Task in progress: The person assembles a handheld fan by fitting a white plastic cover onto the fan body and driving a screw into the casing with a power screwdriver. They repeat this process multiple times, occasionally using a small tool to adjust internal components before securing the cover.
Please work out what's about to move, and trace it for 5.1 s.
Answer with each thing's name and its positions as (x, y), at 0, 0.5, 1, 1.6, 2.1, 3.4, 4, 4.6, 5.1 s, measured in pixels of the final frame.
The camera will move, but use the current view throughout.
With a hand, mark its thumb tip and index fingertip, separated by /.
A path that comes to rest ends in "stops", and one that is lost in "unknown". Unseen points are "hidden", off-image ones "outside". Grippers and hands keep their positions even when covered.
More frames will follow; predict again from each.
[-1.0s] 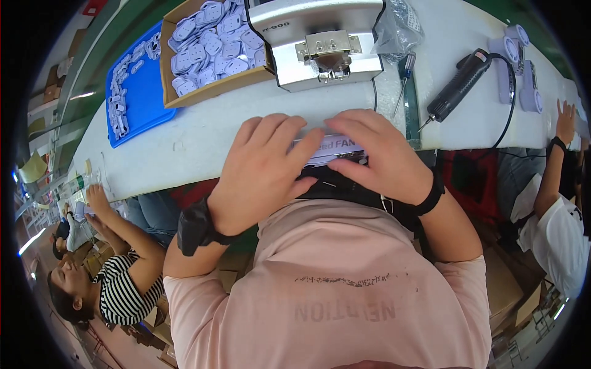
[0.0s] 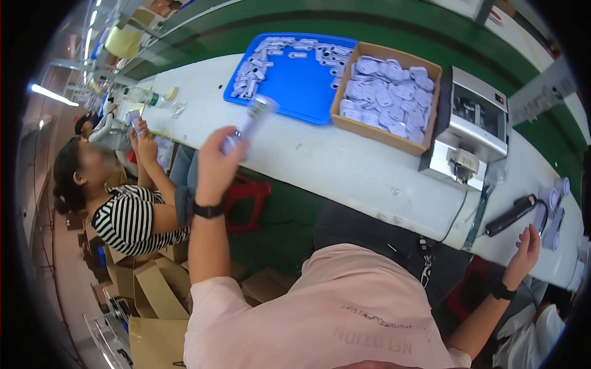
lavender handheld fan: (248, 125) (192, 101) (210, 103) stops
lavender handheld fan: (544, 212) (544, 212) (542, 204) (558, 248) (463, 205) (460, 213) (458, 206) (450, 201) (443, 200)
white plastic cover: hidden hidden hidden hidden hidden (438, 229) (438, 224) (438, 222) (444, 213)
black power screwdriver: (511, 216) (511, 216) (511, 216) (511, 216) (511, 216) (508, 210) (521, 214) (542, 213) (512, 171)
left hand: (243, 142)/(234, 131) (200, 106)/(188, 103) (265, 101)/(260, 85) (334, 79)/(335, 65) (367, 99)/(372, 93) (430, 236)/(450, 225) (428, 234)/(450, 217) (433, 232)/(449, 213) (440, 225)/(454, 199)
right hand: (529, 231)/(531, 224) (534, 236)/(540, 233) (528, 229)/(533, 222) (557, 264)/(567, 257) (451, 219)/(464, 195) (510, 209)/(508, 218) (508, 215)/(522, 196) (508, 197)/(544, 176) (483, 170)/(503, 141)

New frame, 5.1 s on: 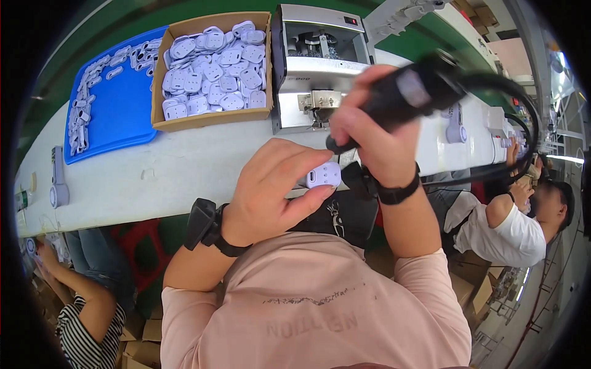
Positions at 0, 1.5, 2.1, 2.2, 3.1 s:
lavender handheld fan: (311, 177) (313, 176) (320, 174) (322, 174) (323, 179)
black power screwdriver: (395, 101) (457, 107) (482, 185) (481, 202) (479, 186)
left hand: (326, 188)/(329, 157) (327, 201)/(324, 172) (330, 191)/(334, 165) (332, 189)/(338, 165) (334, 193)/(342, 162)
right hand: (354, 112)/(371, 70) (414, 102)/(438, 59) (509, 194)/(528, 107) (509, 243)/(543, 150) (493, 228)/(508, 142)

